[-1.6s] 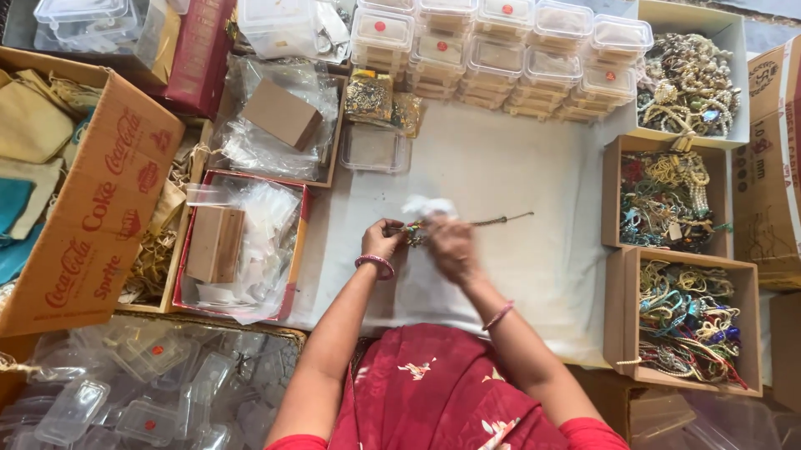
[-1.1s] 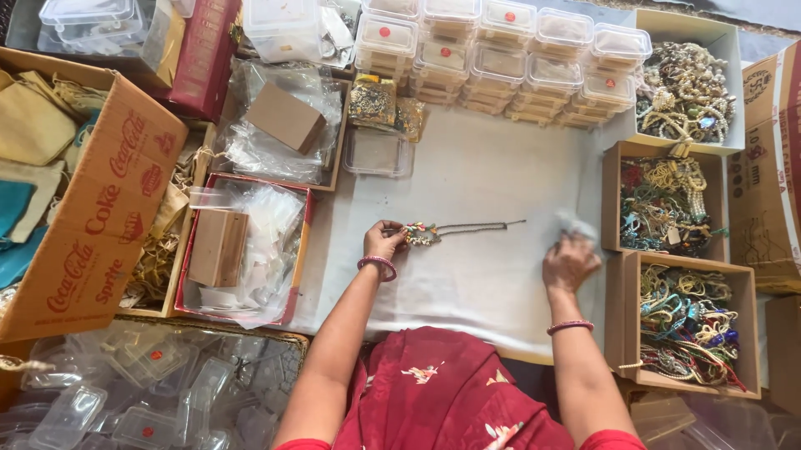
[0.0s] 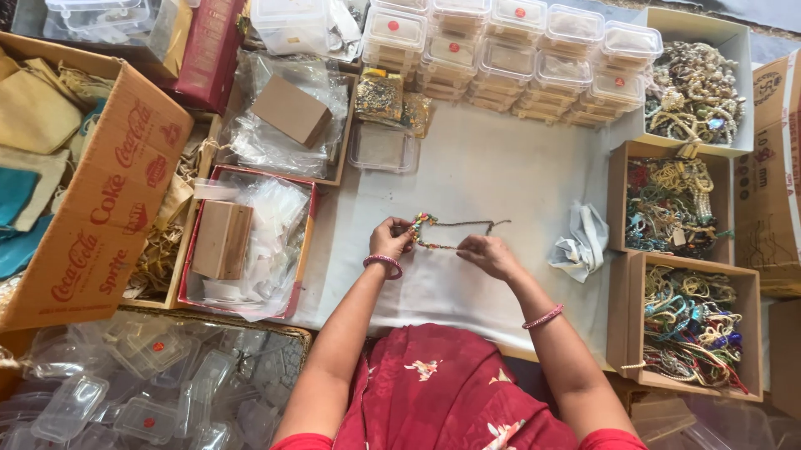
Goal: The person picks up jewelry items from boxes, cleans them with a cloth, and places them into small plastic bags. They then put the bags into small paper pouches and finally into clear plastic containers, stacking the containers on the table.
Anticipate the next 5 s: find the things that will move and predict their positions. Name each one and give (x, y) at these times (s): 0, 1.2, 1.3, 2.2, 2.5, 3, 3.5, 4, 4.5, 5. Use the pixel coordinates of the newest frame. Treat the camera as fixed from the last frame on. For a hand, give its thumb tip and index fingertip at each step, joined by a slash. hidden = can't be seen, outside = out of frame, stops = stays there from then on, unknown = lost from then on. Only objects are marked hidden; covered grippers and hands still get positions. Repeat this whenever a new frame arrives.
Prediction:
beaded necklace with dark cord: (434, 233) (434, 246) (440, 236) (446, 233) (445, 234) (447, 233) (472, 230) (445, 232) stops
white cleaning cloth: (581, 241) (439, 215) (472, 217) (498, 217) (529, 192) (504, 218) (425, 209) (578, 210) (580, 239) (580, 239)
left hand: (414, 230)/(410, 225) (412, 242)/(411, 226) (415, 242)/(416, 224) (415, 241)/(419, 222) (415, 242)/(419, 223) (416, 242)/(420, 223) (413, 241)/(415, 226) (425, 234)/(415, 214) (436, 239)/(433, 226) (457, 239)/(453, 227)
right hand: (460, 254)/(462, 250) (437, 252)/(439, 231) (469, 251)/(469, 232) (506, 247)/(504, 233) (514, 218)/(518, 211) (513, 249)/(510, 234) (433, 236)/(429, 218) (558, 225)/(561, 203) (446, 239)/(445, 229) (458, 229)/(455, 223)

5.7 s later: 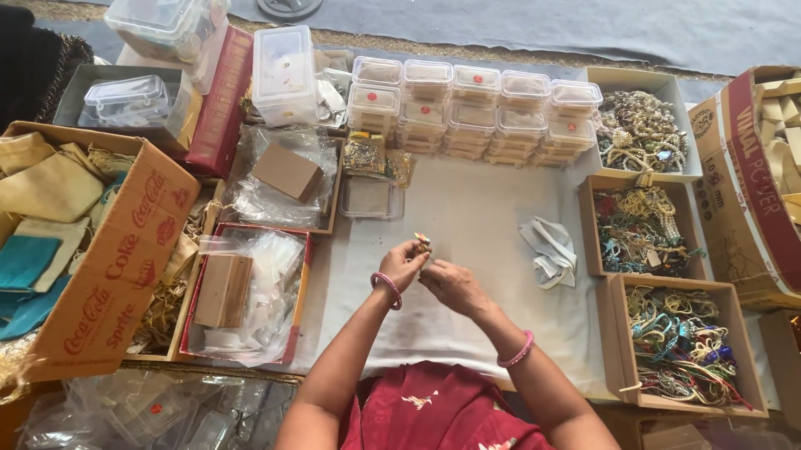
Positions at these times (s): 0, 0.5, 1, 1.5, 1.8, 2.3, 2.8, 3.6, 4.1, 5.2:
beaded necklace with dark cord: (424, 251) (433, 255) (426, 276) (418, 253) (433, 262) (440, 262) (451, 264) (466, 268) stops
left hand: (427, 249)/(428, 243) (424, 245)/(433, 247) (429, 255)/(430, 270) (424, 263)/(427, 243) (432, 266)/(435, 257) (441, 260)/(437, 255) (455, 276)/(451, 268) (270, 230)/(264, 229) (282, 188)/(289, 186) (295, 202)/(290, 194)
right hand: (423, 281)/(428, 277) (442, 250)/(440, 256) (435, 257)/(439, 254) (427, 280)/(429, 273) (439, 264)/(437, 262) (471, 243)/(451, 238) (451, 260)/(437, 262) (478, 253)/(457, 257) stops

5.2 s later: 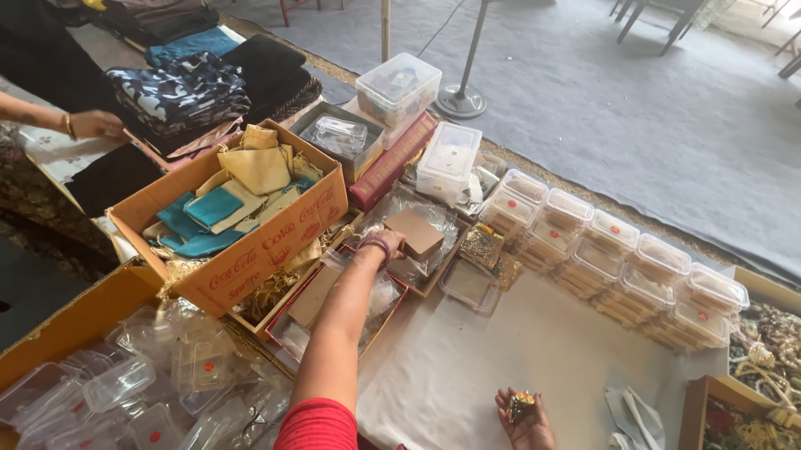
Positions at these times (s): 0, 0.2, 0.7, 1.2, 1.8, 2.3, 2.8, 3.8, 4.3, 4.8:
beaded necklace with dark cord: (521, 405) (518, 409) (518, 410) (512, 402) (554, 409) (497, 394) (498, 406) (502, 397) (487, 355) (473, 371)
small clear plastic bag: hidden (402, 261) (407, 256) (503, 316) (495, 375) (481, 351) (480, 367) (471, 363) (491, 351) (475, 373)
left hand: (399, 257)/(398, 249) (401, 254)/(400, 248) (406, 239)/(401, 233) (484, 297)/(483, 265) (494, 374)/(487, 329) (477, 344)/(439, 311) (494, 400)/(500, 386) (492, 373)/(484, 374) (487, 340)/(484, 347) (450, 315)/(467, 314)
right hand: (540, 392)/(510, 388) (536, 398)/(507, 393) (536, 399)/(506, 395) (531, 390)/(504, 389) (579, 400)/(550, 392) (509, 384)/(498, 379) (503, 390)/(498, 388) (515, 387)/(512, 382) (492, 369)/(498, 357) (488, 359)/(501, 362)

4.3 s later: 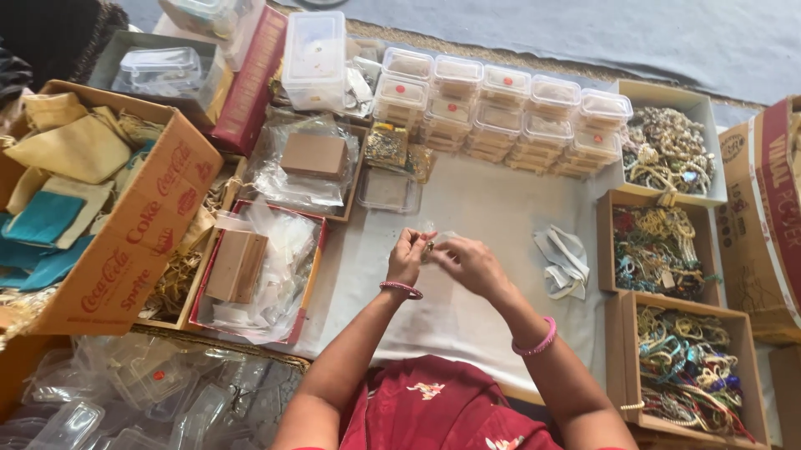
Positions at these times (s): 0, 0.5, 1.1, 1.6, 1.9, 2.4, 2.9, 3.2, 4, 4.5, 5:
beaded necklace with dark cord: (429, 247) (419, 271) (405, 257) (405, 266) (403, 254) (403, 243) (414, 256) (410, 250) (423, 248) (421, 251) (420, 260)
small clear plastic bag: (432, 243) (422, 271) (421, 254) (431, 255) (429, 246) (434, 247) (425, 241) (432, 233) (451, 241) (451, 244) (450, 252)
left hand: (425, 233)/(425, 241) (381, 225)/(399, 217) (395, 242)/(402, 241) (403, 247)/(415, 240) (405, 250)/(413, 239) (398, 242)/(414, 236) (415, 254)/(422, 248) (408, 242)/(410, 240) (429, 251)/(428, 233) (425, 248)/(430, 236) (421, 247)/(425, 238)
right hand: (437, 259)/(439, 246) (428, 254)/(441, 251) (441, 253)/(439, 240) (444, 241)/(443, 235) (448, 226)/(452, 225) (449, 249)/(445, 243) (444, 264)/(445, 241) (457, 237)/(468, 221) (482, 233)/(475, 226) (474, 243)/(471, 234) (478, 245)/(474, 242)

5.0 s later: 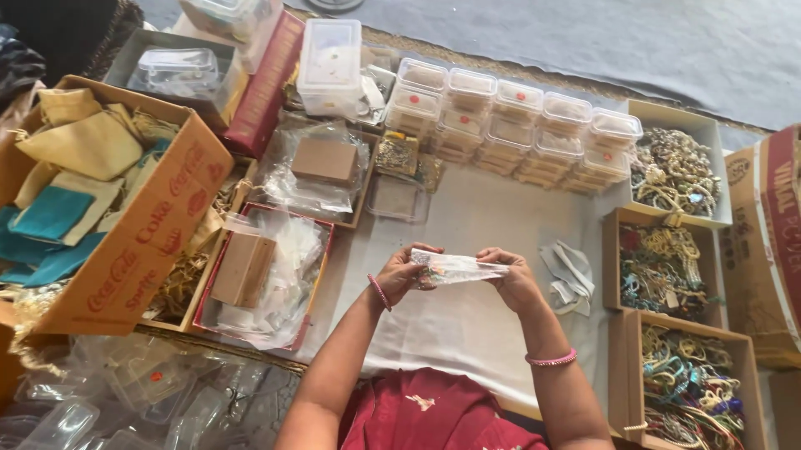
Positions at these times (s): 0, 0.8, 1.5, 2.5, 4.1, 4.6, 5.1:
beaded necklace with dark cord: (427, 274) (455, 271) (452, 285) hidden hidden hidden hidden
small clear plastic bag: (457, 267) (472, 246) (459, 271) (463, 279) hidden hidden (475, 255)
small beige pouch: hidden hidden hidden hidden hidden (92, 184) (278, 51)
left hand: (428, 262)/(433, 252) (451, 271)/(450, 249) (451, 270)/(452, 270) (461, 281)/(455, 269) (65, 216)/(69, 208) (60, 172)/(50, 174) (303, 80)/(292, 75)
right hand: (486, 263)/(482, 260) (465, 257)/(469, 260) (460, 268)/(455, 255) (467, 280)/(460, 271) unknown

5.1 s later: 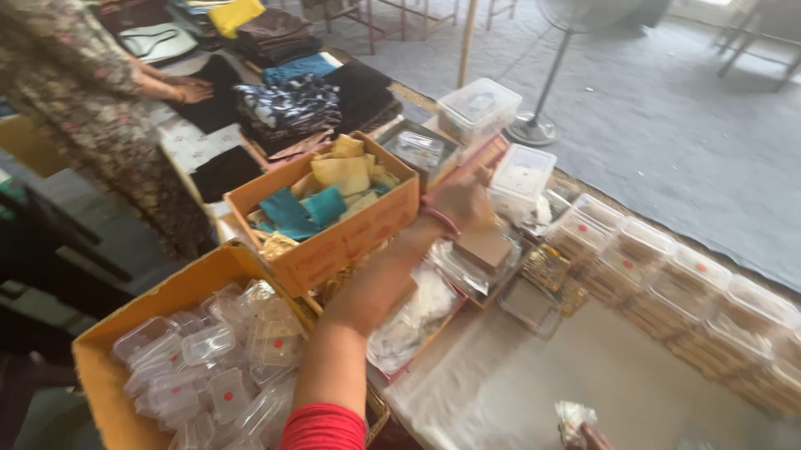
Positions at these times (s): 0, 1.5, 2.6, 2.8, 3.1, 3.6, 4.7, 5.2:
small clear plastic bag: (574, 420) (551, 420) (537, 442) (536, 436) hidden hidden hidden hidden
small beige pouch: (482, 181) (524, 374) (556, 397) (555, 396) (546, 390) (547, 391) (552, 383) (545, 397)
left hand: (490, 205)/(483, 198) (543, 402)/(546, 392) (526, 414)/(534, 399) (526, 412)/(528, 407) (525, 417)/(525, 404) (521, 417)/(527, 402) (529, 408)/(533, 386) (519, 401)/(526, 396)
right hand: (593, 429)/(581, 416) (553, 438)/(560, 429) (550, 449)/(557, 448) (547, 444)/(555, 446) (552, 432)/(564, 437) (549, 414)/(548, 400) (559, 413)/(557, 398) (559, 427)/(557, 421)

